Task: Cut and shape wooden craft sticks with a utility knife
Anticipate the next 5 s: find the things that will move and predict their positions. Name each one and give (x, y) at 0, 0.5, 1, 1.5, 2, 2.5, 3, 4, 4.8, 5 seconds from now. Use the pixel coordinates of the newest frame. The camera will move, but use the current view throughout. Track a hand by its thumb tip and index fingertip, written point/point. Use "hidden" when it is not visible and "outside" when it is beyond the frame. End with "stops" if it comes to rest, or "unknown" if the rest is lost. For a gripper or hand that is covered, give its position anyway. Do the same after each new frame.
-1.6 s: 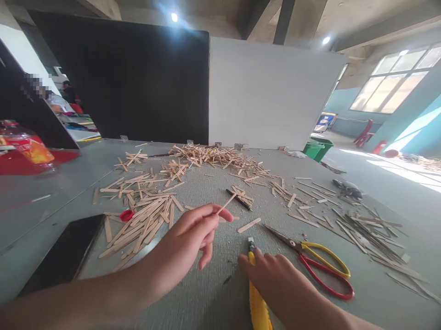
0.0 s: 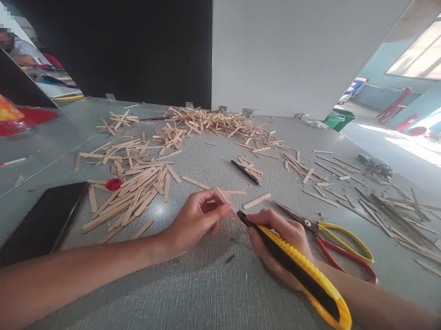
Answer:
yellow and black utility knife: (294, 264) (307, 257) (303, 260) (301, 260) (304, 260) (304, 261) (301, 263) (296, 258) (301, 238) (300, 244)
wooden craft stick: (226, 203) (232, 203) (237, 206) (237, 206) (236, 206) (235, 206) (235, 207) (234, 204) stops
left hand: (238, 205)/(229, 212) (241, 218)/(237, 218) (243, 225)/(242, 223) (243, 224)/(239, 225) (244, 225)/(241, 225) (243, 225)/(241, 224) (242, 229)/(240, 229) (244, 226)/(242, 223) (243, 222)/(239, 223) (245, 221)/(237, 224)
right hand: (252, 229)/(249, 227) (258, 225)/(252, 220) (253, 229)/(248, 223) (252, 230)/(247, 223) (253, 228)/(250, 226) (252, 230)/(250, 228) (252, 227)/(249, 228) (246, 225)/(242, 227) (252, 218)/(245, 219) (251, 224)/(242, 222)

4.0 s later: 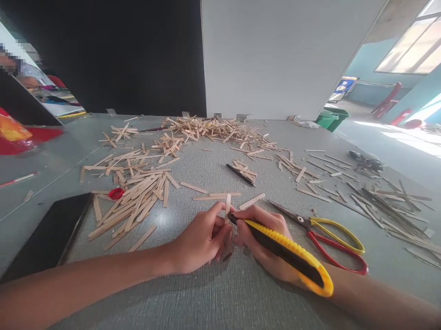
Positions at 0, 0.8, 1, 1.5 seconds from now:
yellow and black utility knife: (283, 249) (286, 231) (285, 236) (284, 232)
left hand: (237, 225)/(236, 223) (236, 221)/(233, 223) (237, 220)/(232, 223) (236, 215)/(231, 218)
right hand: (238, 223)/(235, 225) (242, 217)/(237, 218) (241, 221)/(234, 221) (242, 216)/(236, 216)

